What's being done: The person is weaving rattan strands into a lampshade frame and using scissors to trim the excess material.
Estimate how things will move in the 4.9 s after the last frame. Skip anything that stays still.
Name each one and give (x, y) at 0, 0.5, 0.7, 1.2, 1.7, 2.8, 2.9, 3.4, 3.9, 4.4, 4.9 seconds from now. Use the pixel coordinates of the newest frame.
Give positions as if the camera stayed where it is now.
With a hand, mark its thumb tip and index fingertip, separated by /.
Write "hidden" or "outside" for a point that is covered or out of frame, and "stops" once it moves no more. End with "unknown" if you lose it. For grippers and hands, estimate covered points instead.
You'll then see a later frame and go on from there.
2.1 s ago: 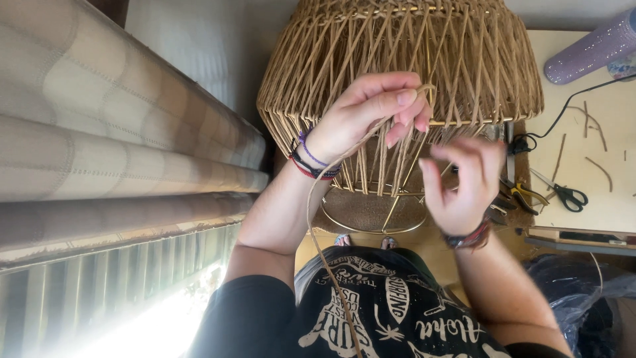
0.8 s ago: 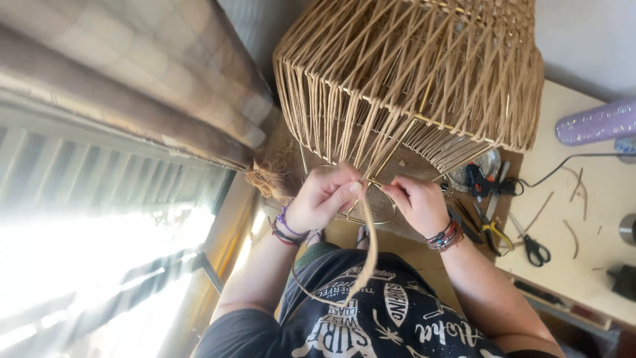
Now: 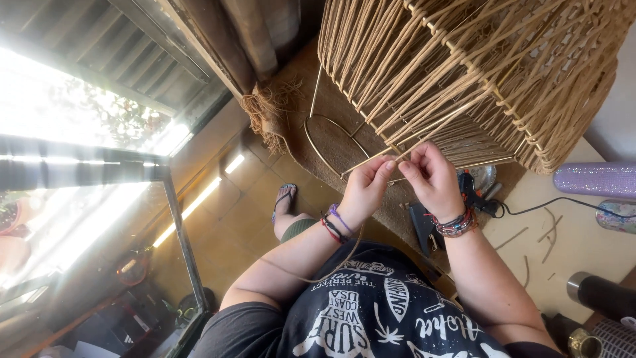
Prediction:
woven rattan lampshade: (462, 75) (460, 74) (462, 77) (463, 63) (471, 53) (484, 61) (488, 61) (466, 57) (459, 52) (500, 26) outside
long rattan strand: (328, 274) (314, 271) (307, 259) (351, 234) (373, 204) (442, 190) (440, 195) (411, 198) (422, 171) (473, 104) (534, 62)
left hand: (392, 163)/(400, 165) (391, 163)/(401, 172) (391, 160)/(404, 176) (436, 87)/(438, 89) (476, 65)/(467, 64) (487, 93)/(472, 64) (486, 94)/(473, 72) (453, 129)/(450, 107) (433, 107)/(430, 92) (436, 151)/(435, 151) (530, 71)/(543, 42)
right hand: (402, 160)/(408, 166) (390, 159)/(400, 173) (388, 160)/(401, 173) (391, 159)/(402, 172) (388, 169)/(395, 173) (507, 141)/(517, 134) (524, 123)/(525, 112) (536, 91)/(532, 91) (530, 73)/(520, 70) (532, 45)/(523, 43) (566, 12)/(559, 20)

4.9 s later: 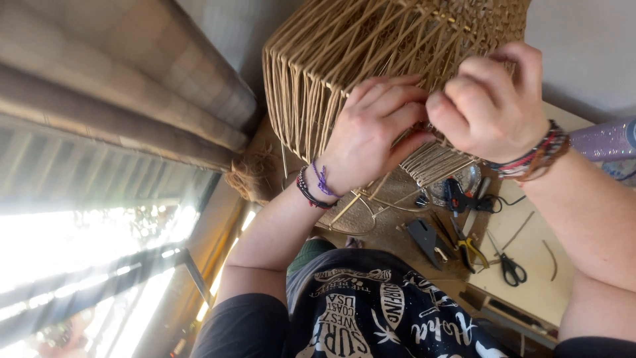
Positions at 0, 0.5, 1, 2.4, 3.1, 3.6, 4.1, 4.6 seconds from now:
woven rattan lampshade: (388, 80) (400, 59) (396, 51) (387, 55) (383, 56) (388, 55) (392, 60) (394, 57)
long rattan strand: (427, 124) (459, 102) (486, 113) (559, 32) (582, 65) (581, 54) (506, 42) (497, 104)
left hand: (426, 133)/(425, 112) (428, 131)/(427, 116) (413, 132)/(416, 125) (421, 120)/(415, 119) (426, 124)/(432, 111) (420, 127)/(425, 118) (423, 127)/(412, 128) (367, 188)/(373, 190)
right hand: (437, 81)/(433, 89) (454, 82)/(466, 76) (512, 112)/(594, 50) (420, 135)/(410, 125) (397, 148)/(402, 137) (396, 149)/(400, 141) (398, 146)/(404, 145) (393, 145)/(400, 141)

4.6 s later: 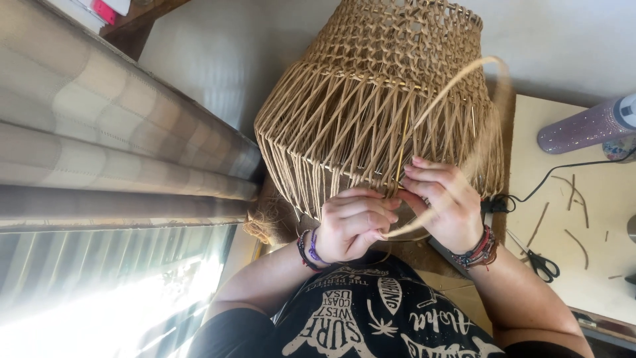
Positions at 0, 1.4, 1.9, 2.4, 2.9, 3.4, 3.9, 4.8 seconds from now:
woven rattan lampshade: (383, 114) (381, 153) (391, 163) (387, 139) (390, 126) (386, 123) (385, 124) (378, 111)
long rattan strand: (482, 139) (395, 332) (393, 334) (400, 327) (378, 204) (377, 207) (387, 195) (391, 157)
left hand: (385, 234)/(390, 231) (392, 272)/(386, 282) (376, 255)/(376, 235) (377, 244)/(371, 218) (406, 221)/(377, 203) (383, 223)/(367, 224) (377, 229)/(367, 236) (401, 163)/(388, 156)
right hand: (399, 185)/(404, 182) (410, 177)/(431, 155) (416, 170)/(421, 157) (409, 199)/(403, 196) (377, 199)/(367, 204) (381, 190)/(370, 187) (392, 137)/(385, 143) (412, 141)/(401, 130)

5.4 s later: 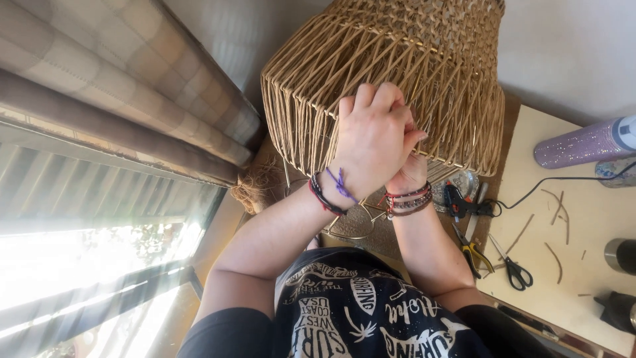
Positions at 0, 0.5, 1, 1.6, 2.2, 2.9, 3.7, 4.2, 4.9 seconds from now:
woven rattan lampshade: (386, 89) (383, 98) (375, 98) (379, 110) (389, 117) (390, 117) (394, 115) (388, 110) (392, 106)
long rattan strand: (409, 124) (403, 115) (399, 172) (380, 177) (372, 197) (365, 193) (376, 185) (382, 188) (398, 183)
left hand: (421, 137)/(402, 131) (413, 115)/(401, 122) (388, 163)/(392, 169) (376, 186)/(372, 170) (366, 198)/(376, 208) (370, 198)/(375, 207) (382, 177)/(392, 166) (368, 206)/(399, 171) (406, 182)/(400, 182)
right hand: (392, 123)/(385, 128) (364, 203)/(370, 195) (369, 199)/(374, 201) (374, 196)/(378, 199) (377, 199)/(377, 185) (365, 192)/(374, 194) (364, 193)/(380, 192) (363, 196)/(374, 197) (376, 191)/(386, 200)

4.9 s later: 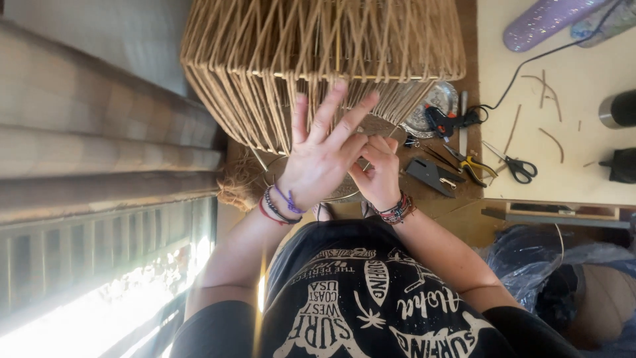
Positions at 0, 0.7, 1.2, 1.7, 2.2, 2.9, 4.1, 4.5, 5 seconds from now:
woven rattan lampshade: (323, 60) (319, 58) (320, 61) (330, 54) (338, 54) (330, 59) (346, 61) (351, 54) (331, 59)
long rattan strand: (358, 139) (367, 153) (368, 157) (377, 151) (383, 154) (360, 157) (390, 156) (394, 152) hidden
black binder clip: (411, 142) (411, 142) (406, 161) (353, 177) (359, 167) (342, 165) hidden hidden hidden
left hand: (364, 136)/(358, 138) (367, 144)/(352, 142) (367, 146)/(350, 147) (369, 136)/(363, 142) (371, 140)/(364, 148) (354, 136)/(367, 125) (379, 145)/(373, 139) (385, 141)/(380, 135) (414, 141)/(421, 121)
right hand: (342, 155)/(354, 160) (420, 143)/(435, 143) (411, 158)/(415, 155) (358, 184)/(355, 159) (347, 171)/(352, 162) (342, 182)/(345, 159) (346, 174)/(350, 161) (351, 171)/(356, 153) (371, 178)/(374, 157)

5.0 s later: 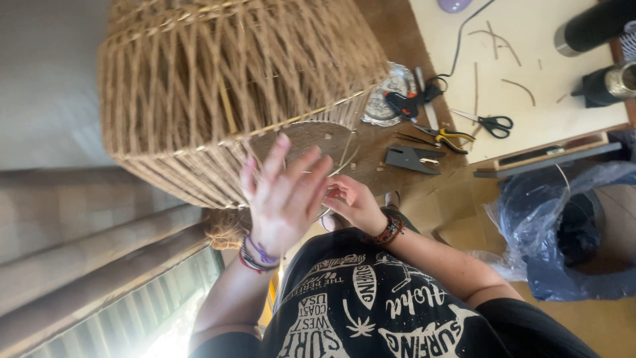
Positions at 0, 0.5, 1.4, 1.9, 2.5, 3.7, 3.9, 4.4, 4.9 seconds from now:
woven rattan lampshade: (243, 104) (242, 82) (242, 82) (238, 125) (231, 132) (229, 123) (230, 127) stops
long rattan strand: hidden hidden (321, 175) (263, 217) (270, 219) (269, 210) (276, 218) stops
yellow-handled pliers: (444, 135) (434, 129) (439, 148) (326, 179) (311, 188) (302, 182) (309, 179) (313, 183) (309, 188)
black binder clip: hidden (303, 187) (303, 187) (244, 240) hidden hidden hidden hidden hidden
left hand: (335, 176)/(334, 156) (433, 140)/(434, 132) (413, 178)/(413, 168) (249, 232)/(243, 222) (259, 231)/(254, 225) (255, 220)/(256, 224) stops
right hand: (324, 204)/(322, 181) (434, 150)/(436, 133) (449, 169)/(433, 162) (348, 182)/(318, 168) (324, 185)/(305, 178) (312, 178)/(301, 172) (319, 169)/(306, 165) (324, 175)/(312, 167) (315, 185)/(310, 179)

